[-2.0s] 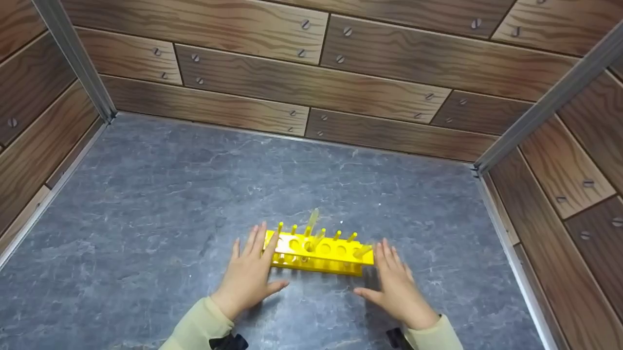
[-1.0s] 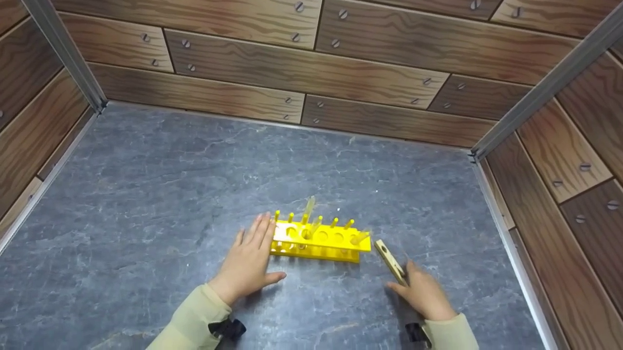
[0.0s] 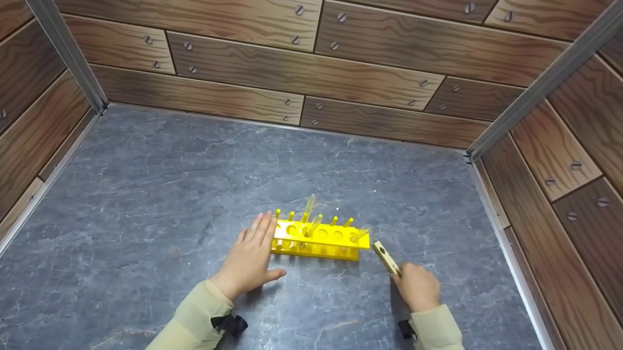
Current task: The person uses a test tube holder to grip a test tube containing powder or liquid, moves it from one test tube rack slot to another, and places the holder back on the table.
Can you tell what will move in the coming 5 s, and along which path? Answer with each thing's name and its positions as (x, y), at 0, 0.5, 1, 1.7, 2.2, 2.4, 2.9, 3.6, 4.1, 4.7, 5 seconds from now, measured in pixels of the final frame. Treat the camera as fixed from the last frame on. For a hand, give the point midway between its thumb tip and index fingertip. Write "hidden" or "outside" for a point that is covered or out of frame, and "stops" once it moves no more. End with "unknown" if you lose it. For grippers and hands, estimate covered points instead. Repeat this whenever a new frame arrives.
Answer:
wooden test tube holder: (390, 263) (391, 261) (390, 255) (391, 251) (391, 245) (392, 245) (393, 242) (392, 239) stops
left hand: (292, 248) (292, 248) (292, 248) (294, 245) (283, 225) (278, 223) (276, 223) (273, 233) stops
right hand: (402, 280) (403, 279) (402, 265) (401, 261) (403, 255) stops

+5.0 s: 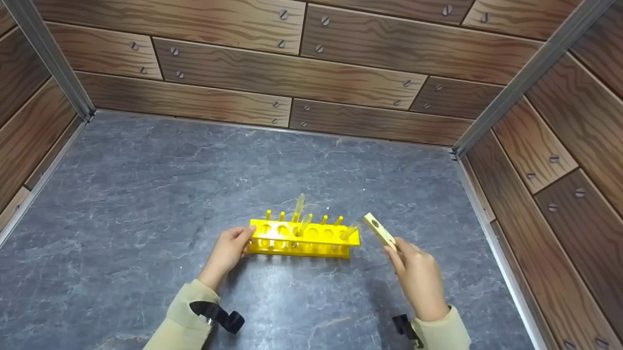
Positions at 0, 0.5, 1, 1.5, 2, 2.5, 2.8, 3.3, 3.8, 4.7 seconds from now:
wooden test tube holder: (384, 233) (380, 233) (377, 233) (370, 232) (361, 230) (357, 230) (354, 230) (347, 229) (341, 228) (334, 229)
right hand: (394, 248) (390, 245) (388, 247) (381, 245) (372, 245) (368, 244) (365, 243) (360, 241) (354, 240) (348, 241)

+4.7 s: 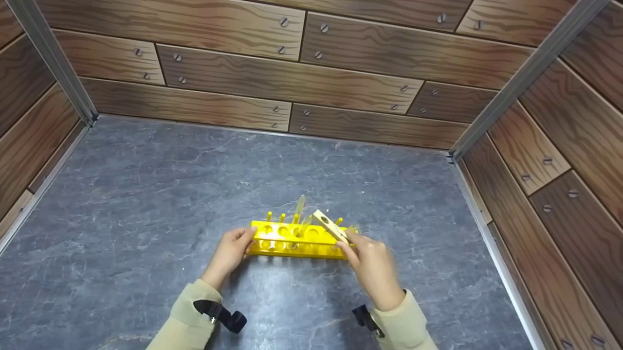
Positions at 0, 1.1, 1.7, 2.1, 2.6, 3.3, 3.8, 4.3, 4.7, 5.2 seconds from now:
wooden test tube holder: (334, 229) (327, 226) (322, 224) (320, 226) (316, 227) stops
right hand: (347, 242) (339, 238) (336, 239) (334, 239) (331, 242) (331, 242) (331, 246) stops

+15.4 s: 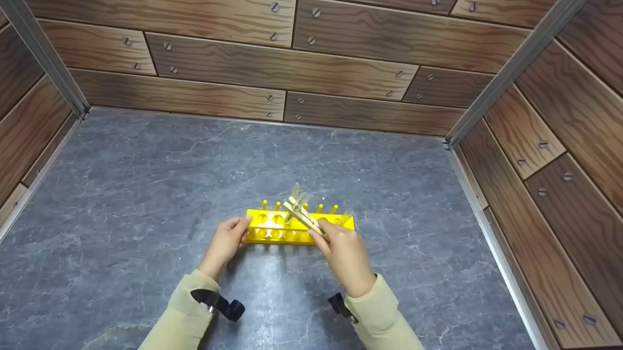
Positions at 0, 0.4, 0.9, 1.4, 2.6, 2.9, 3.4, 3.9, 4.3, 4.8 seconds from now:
wooden test tube holder: (306, 217) (303, 216) (300, 216) (297, 217) (293, 217) (293, 218) (292, 219) (291, 221) stops
clear test tube: (296, 208) (293, 208) (288, 208) (285, 208) (283, 211) (282, 211) (282, 212) stops
right hand: (322, 236) (319, 235) (316, 235) (313, 234) (311, 235) (310, 233) (309, 236) stops

